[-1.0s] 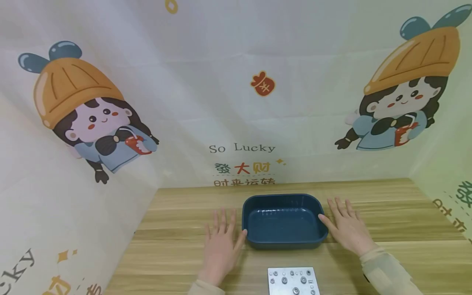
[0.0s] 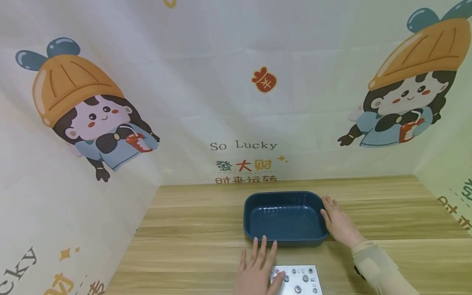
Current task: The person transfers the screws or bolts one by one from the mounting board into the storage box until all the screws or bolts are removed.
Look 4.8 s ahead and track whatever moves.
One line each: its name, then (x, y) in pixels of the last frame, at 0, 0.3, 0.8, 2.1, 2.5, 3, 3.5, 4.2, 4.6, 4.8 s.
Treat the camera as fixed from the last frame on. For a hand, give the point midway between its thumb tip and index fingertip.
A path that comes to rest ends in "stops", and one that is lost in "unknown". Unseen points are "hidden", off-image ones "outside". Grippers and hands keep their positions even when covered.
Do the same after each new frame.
left hand: (272, 248) (275, 255) (271, 258) (268, 261) (268, 258) (267, 255) (273, 260) (265, 226) (260, 206) (260, 199)

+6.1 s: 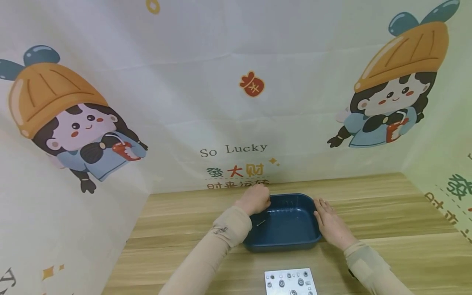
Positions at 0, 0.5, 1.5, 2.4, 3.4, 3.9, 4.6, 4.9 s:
small silver screw: (289, 275) (289, 275) hidden hidden (279, 247) (263, 214) (262, 202) (265, 208)
left hand: (259, 199) (259, 197) (282, 257) (278, 256) (269, 234) (255, 206) (254, 193) (255, 198)

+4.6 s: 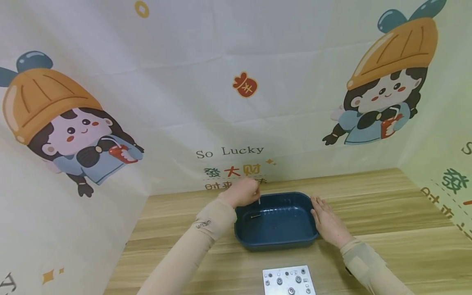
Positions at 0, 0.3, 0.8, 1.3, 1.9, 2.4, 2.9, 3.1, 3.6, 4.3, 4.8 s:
small silver screw: (259, 201) (262, 207) (265, 223) stops
left hand: (250, 192) (252, 197) (258, 202) (273, 207) (294, 234) (296, 254) (294, 256) (293, 256) (292, 256) (293, 249) (271, 218)

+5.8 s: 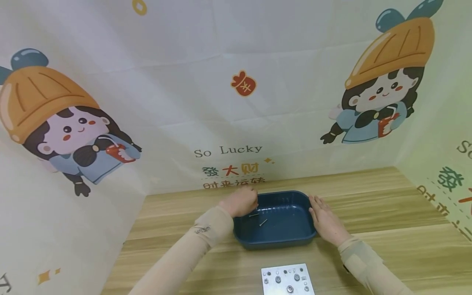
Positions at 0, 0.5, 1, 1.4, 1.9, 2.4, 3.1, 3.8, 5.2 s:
medium silver screw: (265, 281) (265, 281) (265, 281) (265, 281) (265, 281) hidden hidden hidden (261, 239)
left hand: (249, 199) (252, 200) (256, 209) (258, 222) (256, 243) (260, 263) (259, 266) (259, 267) (253, 227)

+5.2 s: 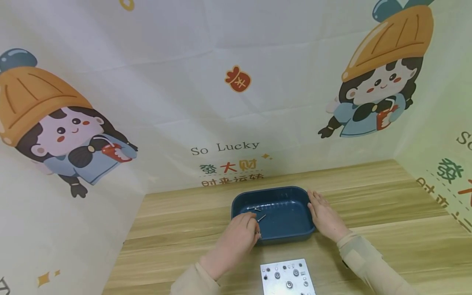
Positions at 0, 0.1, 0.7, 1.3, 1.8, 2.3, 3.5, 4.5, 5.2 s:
medium silver screw: (259, 236) (258, 228) (256, 198) hidden hidden hidden (257, 213) stops
left hand: (251, 224) (250, 217) (248, 189) (251, 197) (254, 197) (255, 200) (264, 243) (277, 267) (278, 266)

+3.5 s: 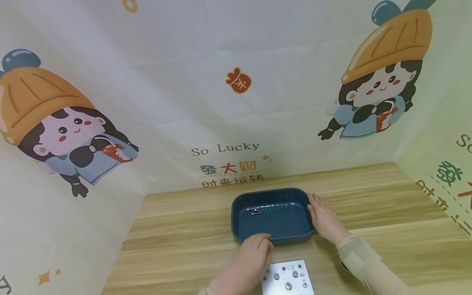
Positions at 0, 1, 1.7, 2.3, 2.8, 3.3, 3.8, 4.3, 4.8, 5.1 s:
large silver bolt: (288, 286) (289, 286) (287, 281) (270, 236) (260, 203) (260, 186) (261, 204) (259, 219) stops
left hand: (264, 244) (277, 268) (277, 267) (262, 227) (253, 196) (253, 183) (253, 197) (253, 203) (257, 206) (271, 219)

